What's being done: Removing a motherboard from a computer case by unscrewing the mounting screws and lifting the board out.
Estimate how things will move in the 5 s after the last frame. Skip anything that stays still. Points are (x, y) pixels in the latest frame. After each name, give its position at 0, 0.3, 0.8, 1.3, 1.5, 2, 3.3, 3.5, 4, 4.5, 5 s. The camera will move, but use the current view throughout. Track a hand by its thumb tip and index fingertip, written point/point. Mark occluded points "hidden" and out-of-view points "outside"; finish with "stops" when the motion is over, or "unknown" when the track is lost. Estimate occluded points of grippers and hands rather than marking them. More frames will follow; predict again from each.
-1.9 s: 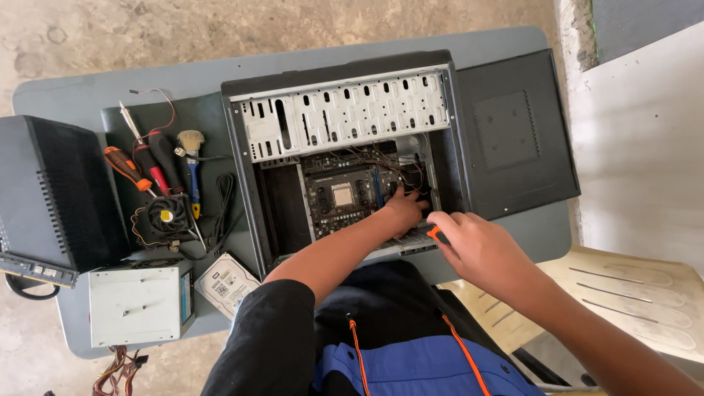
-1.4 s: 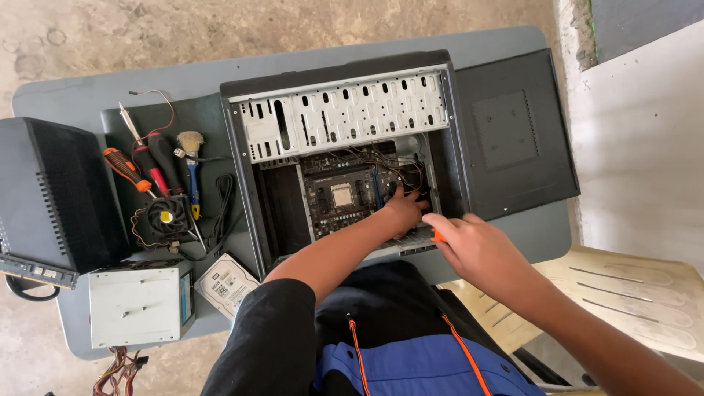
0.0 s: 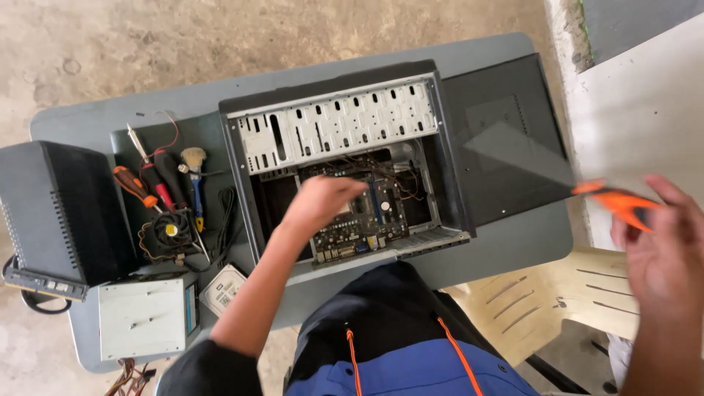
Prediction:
long screwdriver with orange and black handle: (583, 188) (573, 214) (641, 224) (625, 201) (610, 181) (411, 237) (397, 233) (411, 235) (413, 239) (415, 240) (409, 234)
left hand: (360, 190)/(364, 189) (303, 189)/(299, 215) (485, 172)/(488, 179) (478, 161)/(482, 149) (489, 152)/(492, 140) (301, 232)/(316, 219) (346, 216)/(378, 213) (364, 217)/(397, 221) (400, 230)/(404, 232) stops
right hand: (638, 210)/(625, 190) (561, 243)/(539, 242) (615, 244)/(592, 242) (610, 228)/(590, 228) (604, 214)/(593, 204) (431, 250)/(421, 233) (408, 235)/(406, 229) (423, 234)/(421, 232) (425, 239)/(424, 235) (428, 240)/(424, 237) (419, 232)/(418, 233)

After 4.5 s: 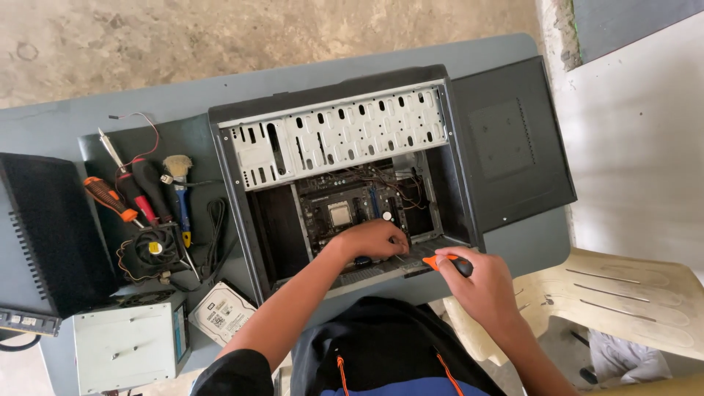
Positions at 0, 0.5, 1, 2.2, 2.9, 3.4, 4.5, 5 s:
long screwdriver with orange and black handle: (429, 261) (423, 255) (414, 254) (418, 273) (416, 254) (418, 242) (424, 247) (426, 240)
left hand: (408, 249)/(411, 248) (408, 246)/(410, 244) (409, 259)/(425, 249) (416, 276)/(432, 259) (430, 275)/(443, 252) (445, 267)/(437, 264) (440, 266)/(438, 256) (432, 257)/(438, 240)
right hand: (443, 262)/(438, 257) (434, 254)/(432, 253) (422, 247)/(427, 261) (431, 281)/(425, 278) (425, 263)/(435, 259) (421, 249)/(431, 229) (452, 264)/(446, 268) (456, 254)/(445, 259)

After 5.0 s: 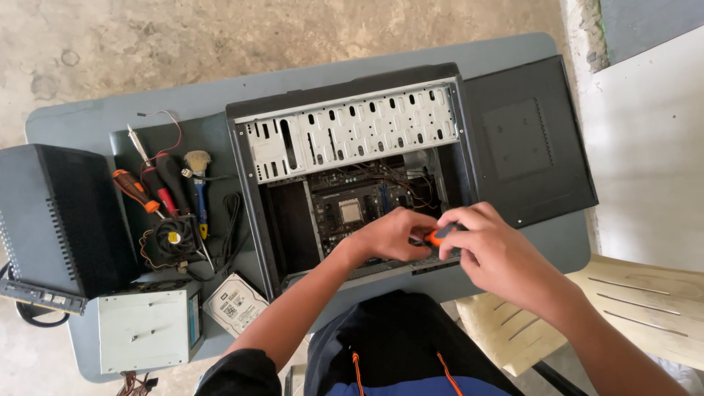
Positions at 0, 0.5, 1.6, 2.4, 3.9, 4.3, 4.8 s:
long screwdriver with orange and black handle: (431, 238) (431, 235) (436, 235) (563, 228) (582, 237) (573, 239) (619, 227)
left hand: (437, 255)/(445, 238) (430, 245)/(438, 231) (426, 250)/(426, 240) (395, 238)/(401, 239) (393, 242)/(395, 238) (398, 246)/(396, 240) (416, 247)/(405, 244)
right hand: (460, 251)/(449, 255) (452, 246)/(446, 238) (452, 238)/(452, 222) (607, 233)/(610, 225) (633, 240)/(629, 234) (623, 240)/(619, 234) (699, 239)/(702, 229)

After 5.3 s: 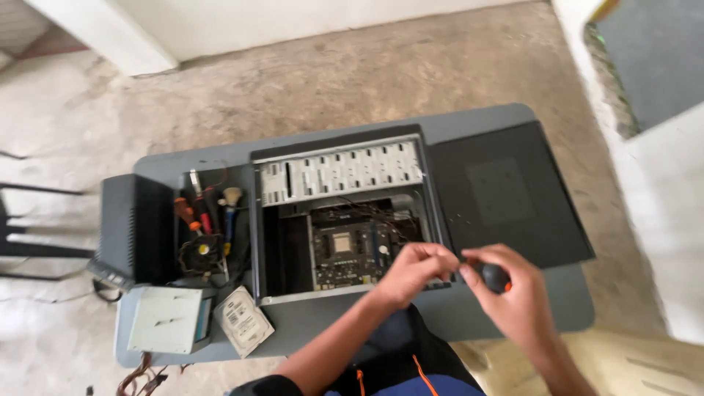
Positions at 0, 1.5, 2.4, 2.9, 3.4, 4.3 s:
long screwdriver with orange and black handle: (488, 275) (497, 244) hidden hidden hidden hidden
bundle of thin case connector wires: (387, 222) (387, 222) (387, 222) (381, 214) (407, 197) (405, 201)
left hand: (450, 262)/(451, 269) (315, 244)/(306, 243) (319, 256)/(314, 256) (320, 258)/(316, 257) (322, 237)/(315, 230) (330, 194)/(337, 197)
right hand: (464, 268)/(464, 259) (472, 226)/(474, 217) (367, 234)/(378, 213) (362, 229)/(375, 218) (391, 207)/(402, 203) (394, 207)/(404, 204)

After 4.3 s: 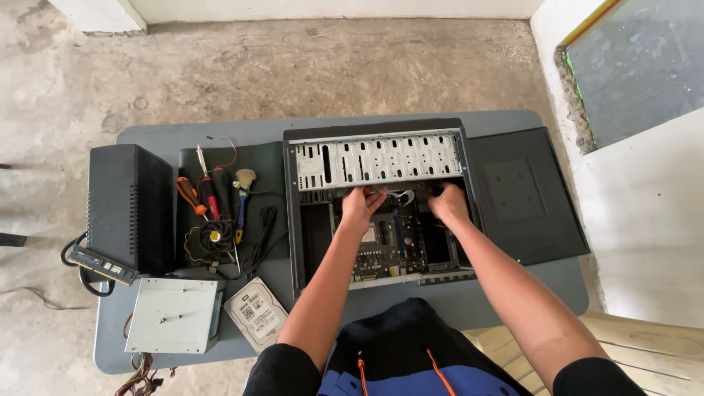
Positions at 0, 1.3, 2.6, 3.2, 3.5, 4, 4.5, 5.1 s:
long screwdriver with orange and black handle: hidden (472, 299) (472, 299) (472, 299) (472, 299) (472, 299) (474, 294) (498, 260)
bundle of thin case connector wires: (416, 192) (414, 209) stops
left hand: (364, 180)/(369, 184) (401, 191)/(398, 199) (345, 247)/(341, 246) (346, 251)/(336, 235) (345, 250)/(338, 234) (346, 249)/(337, 233) (346, 240)/(334, 231) (345, 241)/(332, 229)
right hand: (432, 197)/(437, 195) (477, 234)/(483, 219) (405, 232)/(419, 228) (415, 238)/(423, 224) (415, 236)/(423, 222) (462, 220)/(459, 210) (471, 291)/(483, 283) (501, 282)/(491, 288)

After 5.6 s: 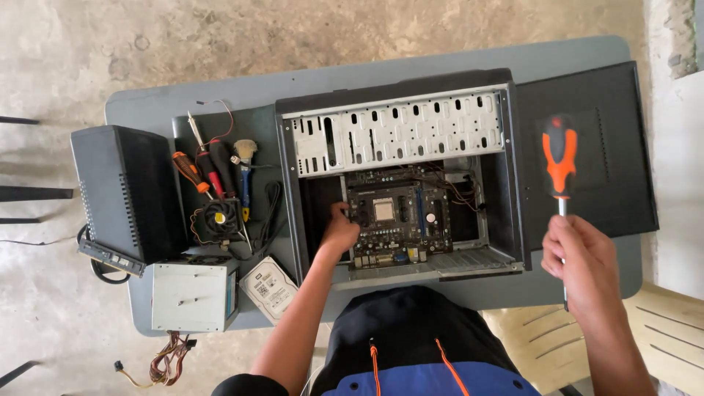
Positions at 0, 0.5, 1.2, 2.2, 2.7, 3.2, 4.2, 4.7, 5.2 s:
long screwdriver with orange and black handle: (562, 200) (532, 195) (449, 191) (449, 189) (448, 192) (451, 188) (438, 189) (428, 179) (430, 178)
left hand: (349, 230)/(346, 206) (352, 230)/(343, 201) (419, 206)/(430, 176) (415, 207)/(429, 180) (413, 207)/(427, 182) (413, 206)/(427, 181) (433, 193)/(433, 184) (429, 187)/(421, 184) (436, 188)/(425, 184)
right hand: (559, 221)/(569, 255) (571, 158)/(534, 165) (446, 190)/(448, 181) (445, 184)/(445, 178) (443, 188)/(444, 182) (444, 186)/(446, 183) (427, 199)/(427, 182) unknown

